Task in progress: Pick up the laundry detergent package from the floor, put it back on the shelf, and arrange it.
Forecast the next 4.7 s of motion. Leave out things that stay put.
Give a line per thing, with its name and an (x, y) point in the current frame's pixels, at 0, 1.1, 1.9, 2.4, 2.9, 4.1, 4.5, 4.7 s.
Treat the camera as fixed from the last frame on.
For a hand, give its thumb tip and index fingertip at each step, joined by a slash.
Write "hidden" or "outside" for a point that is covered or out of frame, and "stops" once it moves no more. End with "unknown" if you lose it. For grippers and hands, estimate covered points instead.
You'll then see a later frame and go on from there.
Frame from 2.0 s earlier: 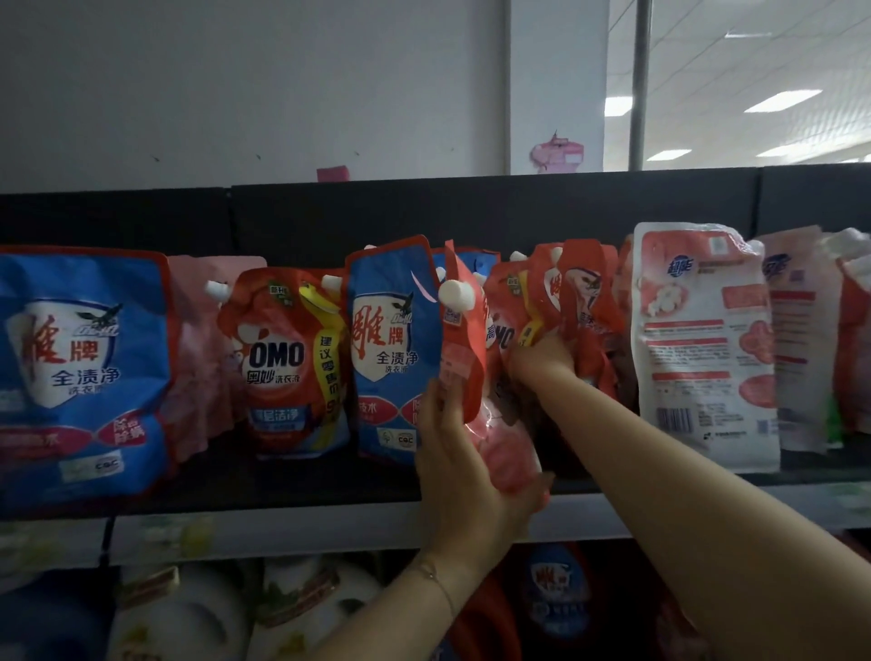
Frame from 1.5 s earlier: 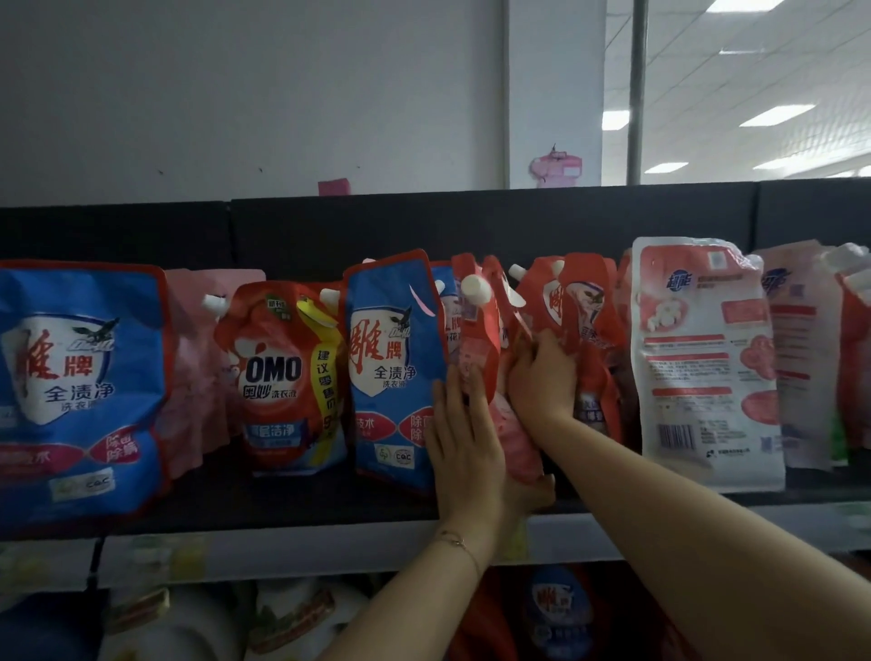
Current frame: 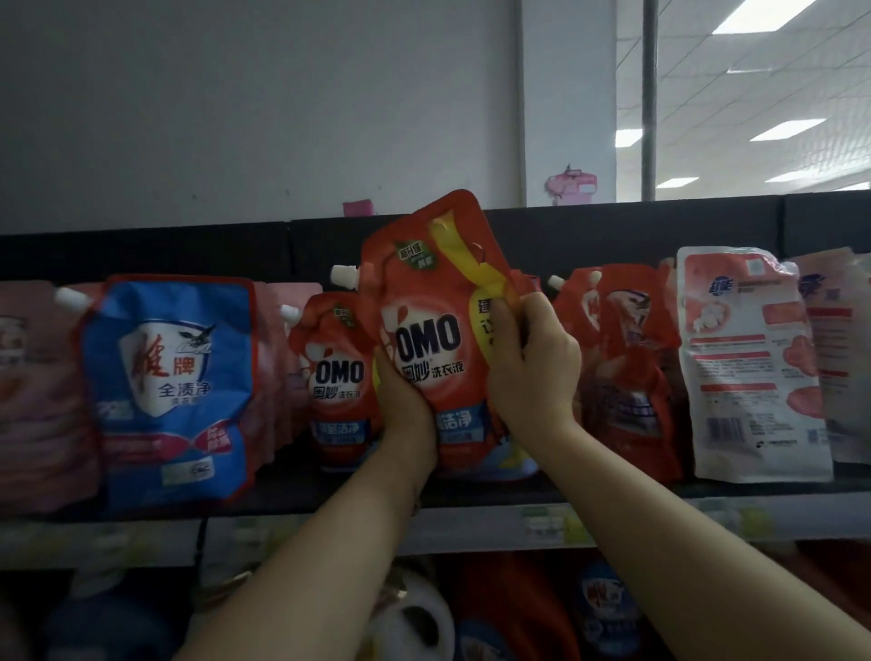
red OMO detergent pouch: (442, 341) (330, 389) (336, 388) (331, 390) (330, 392) (339, 389) stops
blue Diao detergent pouch: (455, 369) (455, 369) (455, 369) (455, 369) (458, 367) (509, 364) stops
pink Diao detergent pouch: hidden hidden hidden hidden hidden (434, 343) (439, 351) (459, 349)
left hand: (386, 340)/(427, 332) (328, 436)/(294, 381) (344, 459)/(337, 393) (341, 469)/(335, 395) (336, 455)/(348, 426) (442, 397)/(405, 390) (439, 396)/(393, 381) (462, 388)/(437, 383)
right hand: (502, 300)/(509, 336) (332, 453)/(354, 390) (348, 462)/(348, 387) (348, 463)/(347, 395) (428, 402)/(452, 407) (551, 390)/(545, 372) (561, 394)/(557, 381) (556, 397)/(548, 379)

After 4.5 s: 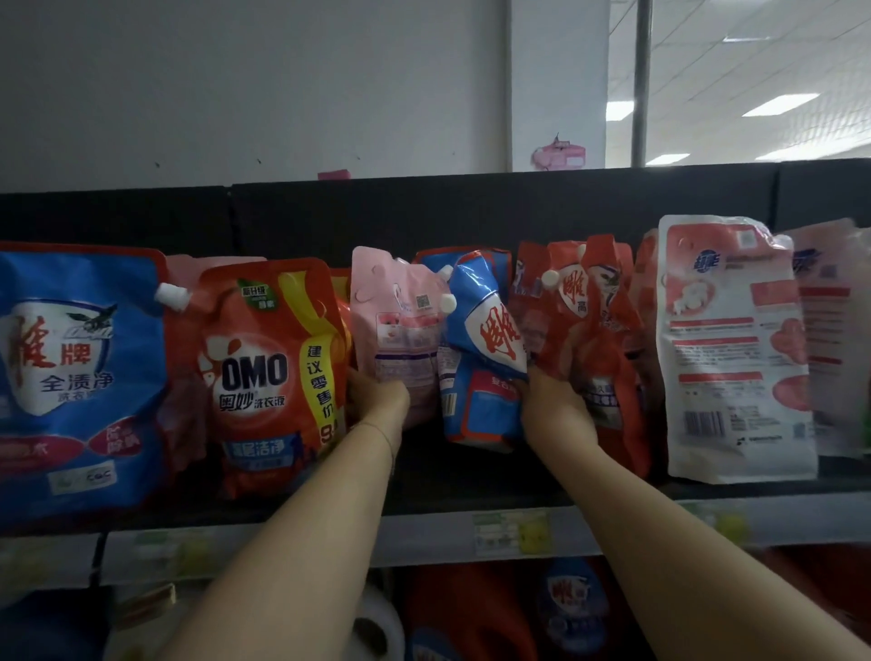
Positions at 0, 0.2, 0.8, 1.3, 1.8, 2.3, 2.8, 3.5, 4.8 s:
blue Diao detergent pouch: (483, 352) (475, 351) (462, 356) (473, 369) stops
blue Diao detergent pouch: (75, 382) (75, 382) (75, 382) (75, 382) (75, 382) (75, 382) (75, 382) hidden (111, 373)
pink Diao detergent pouch: (397, 334) (418, 331) (403, 346) (389, 349) (388, 353) (419, 334) (420, 356) (71, 389) outside
left hand: (395, 385)/(346, 367) (421, 376)/(395, 369) (429, 357)/(427, 390) (410, 332)/(423, 386) (348, 386)/(352, 395) (367, 362)/(391, 396) (376, 443)/(422, 439) outside/(47, 465) outside
right hand: (530, 383)/(527, 367) (524, 386)/(517, 365) (501, 391)/(514, 374) (371, 452)/(413, 396) (402, 426)/(390, 397) (451, 392)/(435, 388) (476, 429)/(477, 479) (56, 461)/(74, 437) (53, 401)/(89, 386)

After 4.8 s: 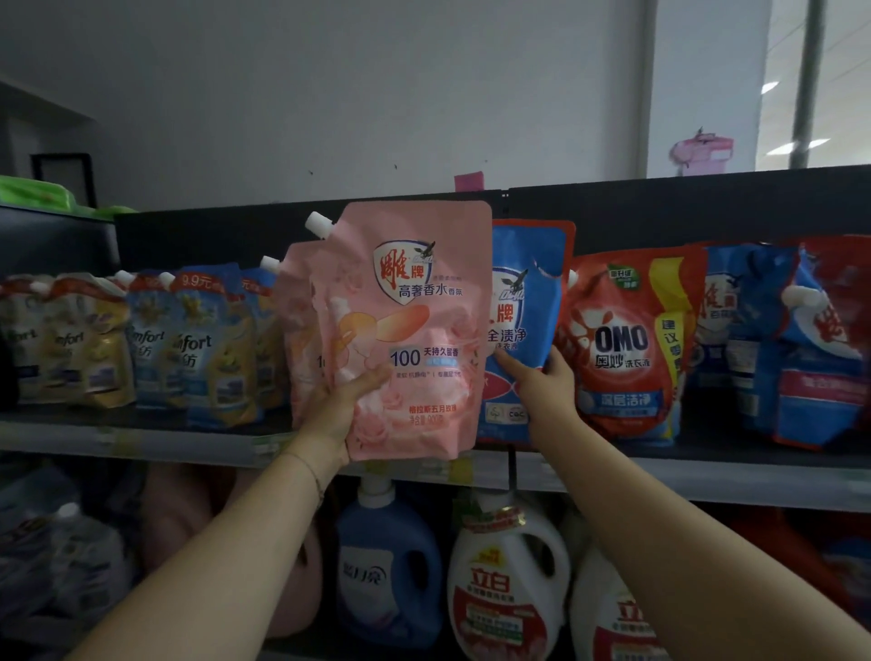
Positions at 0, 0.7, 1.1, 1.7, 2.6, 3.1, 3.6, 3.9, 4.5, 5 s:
blue Diao detergent pouch: (814, 352) (814, 352) (814, 352) (814, 352) (814, 352) (814, 352) (814, 352) (814, 352) (814, 352) (757, 324)
blue Diao detergent pouch: (517, 334) (625, 323) (622, 335) (612, 331) (642, 326) (793, 311) outside outside outside outside
pink Diao detergent pouch: (404, 331) (454, 319) (474, 338) stops
left hand: (397, 369)/(388, 358) (458, 342)/(419, 344) (476, 354)/(437, 358) (519, 414)/(525, 352) (577, 347)/(541, 375) (796, 359)/(684, 316) outside/(834, 328) outside/(829, 331) (795, 344)/(770, 350) (757, 373)/(765, 373)
right hand: (497, 351)/(513, 342) (617, 337)/(636, 340) (621, 343)/(647, 353) (608, 341)/(645, 355) (666, 334)/(668, 349) (839, 323)/(845, 336) outside outside (857, 406)/outside (850, 409)/outside

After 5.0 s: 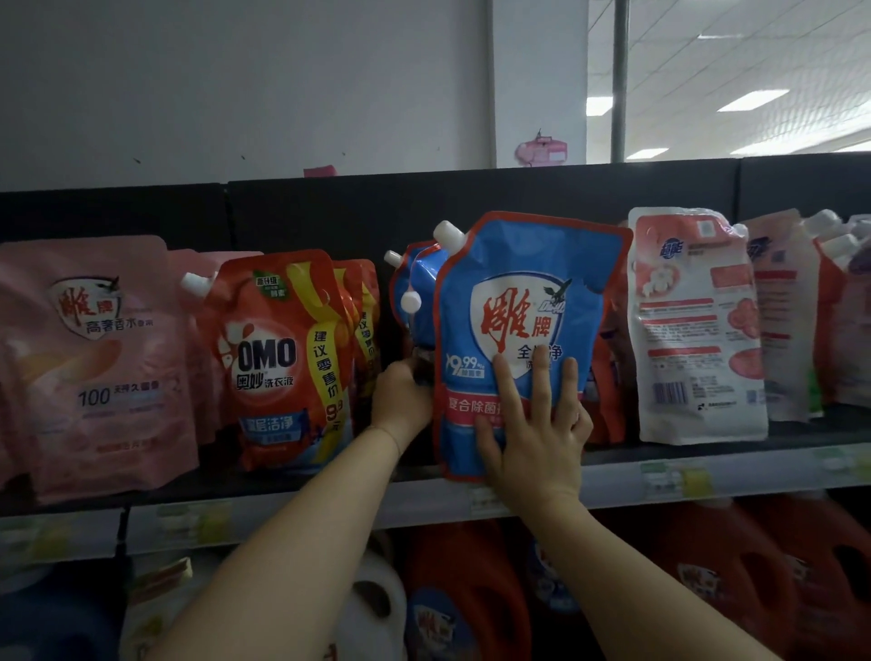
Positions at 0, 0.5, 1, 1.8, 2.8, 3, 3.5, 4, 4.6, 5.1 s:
blue Diao detergent pouch: (524, 345) (521, 349) (520, 348) (524, 346) (519, 351) (493, 349) (453, 338) (441, 332) (428, 324) (432, 329)
left hand: (437, 377)/(446, 376) (407, 380)/(415, 378) (411, 374)/(403, 369) (437, 324)/(411, 318) (493, 439)/(462, 358) (476, 425)/(438, 352) (452, 433)/(403, 320) (439, 420)/(433, 323) (421, 400)/(418, 319) (420, 411)/(431, 325)
right hand: (479, 413)/(505, 350) (479, 412)/(501, 355) (479, 412)/(501, 356) (481, 413)/(503, 359) (487, 453)/(482, 381) (488, 442)/(470, 369) (481, 443)/(461, 348) (464, 426)/(449, 328) (443, 393)/(434, 320) (458, 413)/(438, 329)

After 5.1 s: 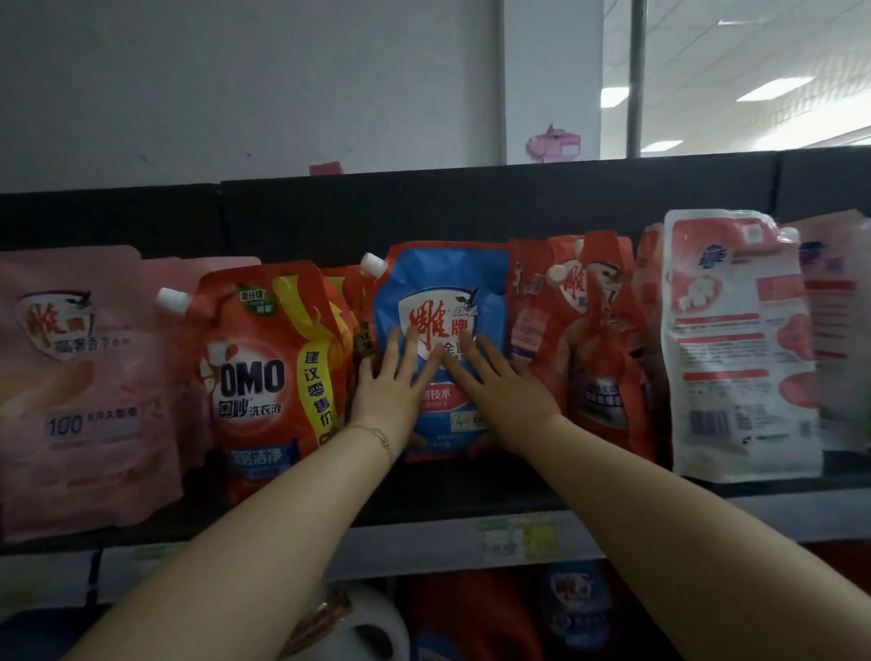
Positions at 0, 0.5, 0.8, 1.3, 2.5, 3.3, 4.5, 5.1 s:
blue Diao detergent pouch: (440, 348) (466, 347) stops
red Diao 120 detergent pouch: (611, 352) (604, 343) (600, 354) (578, 355) (519, 363) stops
white and pink detergent pouch: hidden hidden hidden hidden (684, 327) (707, 342) (710, 338) (768, 329)
left hand: (426, 433)/(438, 339) (593, 431)/(549, 391) (635, 426)/(577, 337) (612, 422)/(554, 353) (512, 433)/(484, 385) (515, 426)/(472, 380) (709, 475)/(654, 430) (783, 448)/(721, 393)
right hand: (468, 436)/(446, 344) (577, 414)/(595, 422) (626, 403)/(644, 421) (643, 412)/(656, 414) (656, 400)/(650, 407) (641, 407)/(661, 426) (644, 422)/(604, 368) (713, 412)/(672, 367)

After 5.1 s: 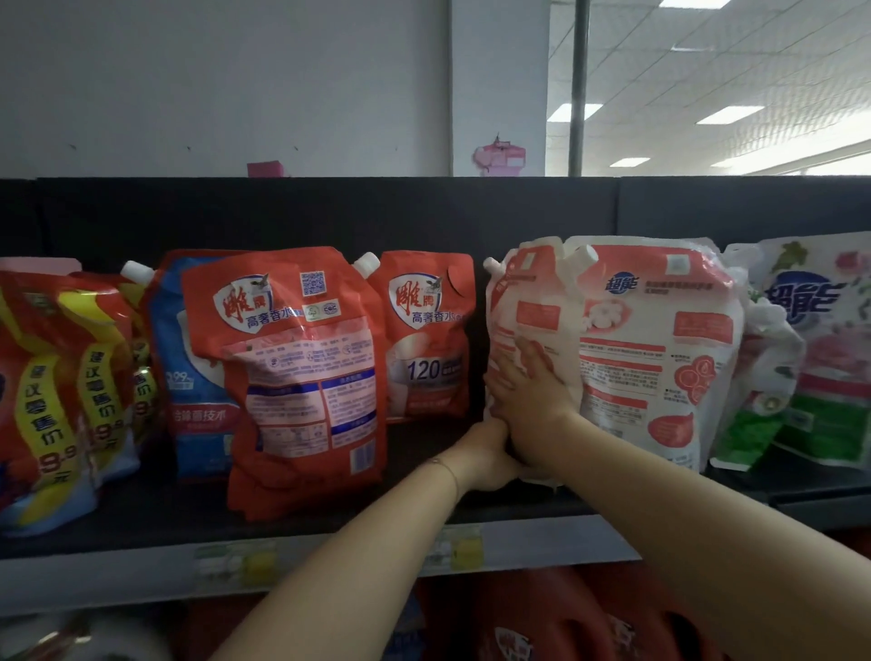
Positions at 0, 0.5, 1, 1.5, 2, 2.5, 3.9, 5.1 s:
red Diao 120 detergent pouch: (297, 382) (297, 382) (301, 372) (354, 383) (423, 372) (443, 368) (430, 363) (426, 363)
left hand: (549, 472)/(521, 414) (488, 464)/(482, 448) (237, 419)/(220, 416) (357, 444)/(341, 452) (407, 445)/(421, 442) (435, 453)/(401, 382) (391, 359)/(385, 379) (387, 349)/(395, 363)
right hand: (505, 433)/(480, 387) (469, 437)/(471, 397) (268, 465)/(288, 455) (341, 445)/(376, 423) (442, 414)/(442, 372) (469, 430)/(492, 365) (395, 423)/(436, 408) (397, 428)/(420, 457)

